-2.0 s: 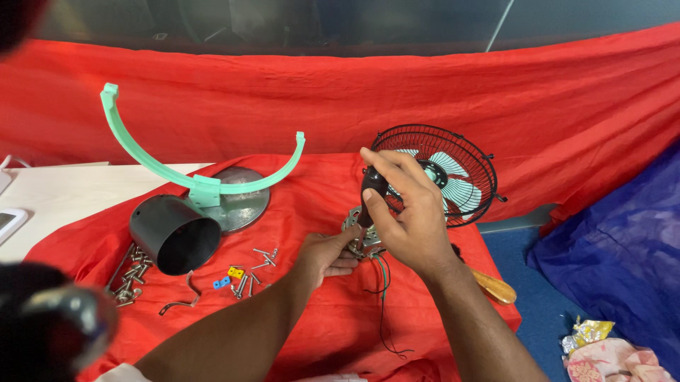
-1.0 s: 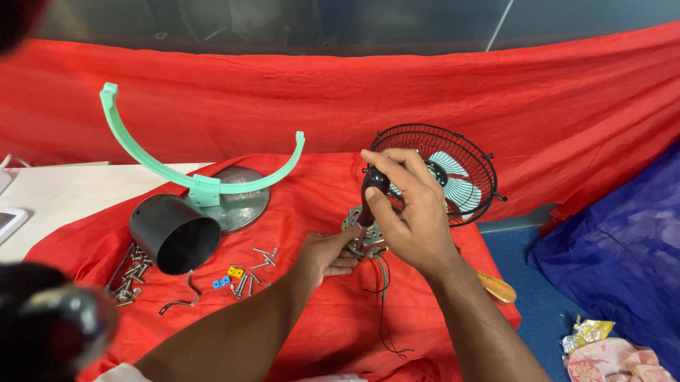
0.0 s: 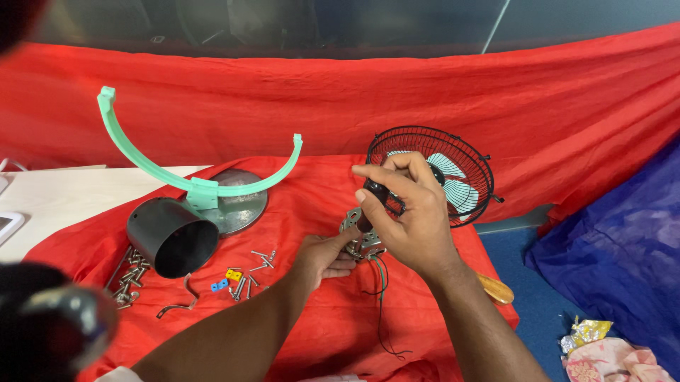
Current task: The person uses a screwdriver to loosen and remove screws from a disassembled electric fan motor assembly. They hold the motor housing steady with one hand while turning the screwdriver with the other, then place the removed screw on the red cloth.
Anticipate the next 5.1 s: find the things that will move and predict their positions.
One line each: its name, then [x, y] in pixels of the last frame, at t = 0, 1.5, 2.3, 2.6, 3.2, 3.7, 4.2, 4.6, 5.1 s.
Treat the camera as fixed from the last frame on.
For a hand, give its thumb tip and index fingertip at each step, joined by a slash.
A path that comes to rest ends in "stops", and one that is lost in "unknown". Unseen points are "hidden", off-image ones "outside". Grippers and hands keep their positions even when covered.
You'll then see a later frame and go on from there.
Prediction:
right hand: [362, 195]/[360, 167] [368, 189]/[362, 152] [364, 187]/[364, 158] [369, 188]/[362, 152] [363, 192]/[357, 157] [367, 190]/[361, 155] [361, 190]/[363, 162] [359, 194]/[360, 169] [372, 191]/[365, 157]

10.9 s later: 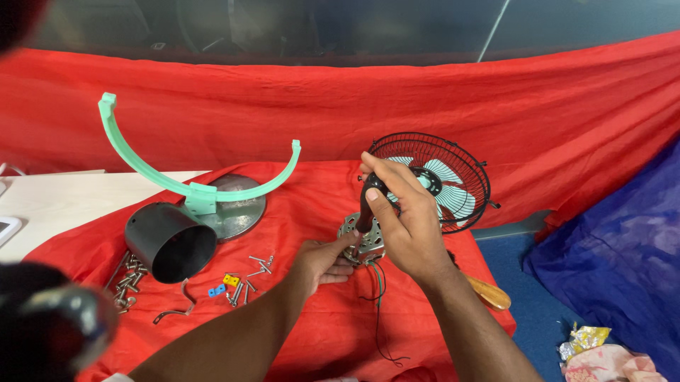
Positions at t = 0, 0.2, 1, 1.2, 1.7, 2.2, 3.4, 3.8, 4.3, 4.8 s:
right hand: [370, 190]/[366, 154] [357, 197]/[360, 164] [369, 191]/[364, 159] [367, 191]/[362, 159] [366, 194]/[360, 164] [369, 194]/[361, 167] [366, 199]/[362, 166] [360, 195]/[369, 169] [355, 197]/[360, 172] [357, 199]/[357, 169]

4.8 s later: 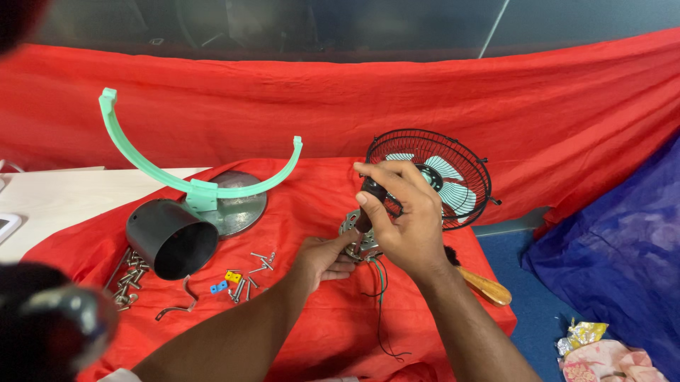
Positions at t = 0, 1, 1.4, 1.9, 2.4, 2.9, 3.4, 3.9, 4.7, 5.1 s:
left hand: [355, 231]/[352, 250] [355, 228]/[350, 250] [360, 235]/[345, 204] [366, 220]/[370, 225] [366, 227]/[370, 235] [372, 230]/[375, 229] stops
right hand: [360, 196]/[361, 165] [367, 196]/[364, 156] [364, 198]/[365, 166] [361, 204]/[362, 171] [359, 204]/[362, 172] [364, 204]/[363, 174] [372, 204]/[361, 164] [367, 206]/[354, 176] [368, 205]/[368, 176] [370, 204]/[362, 164]

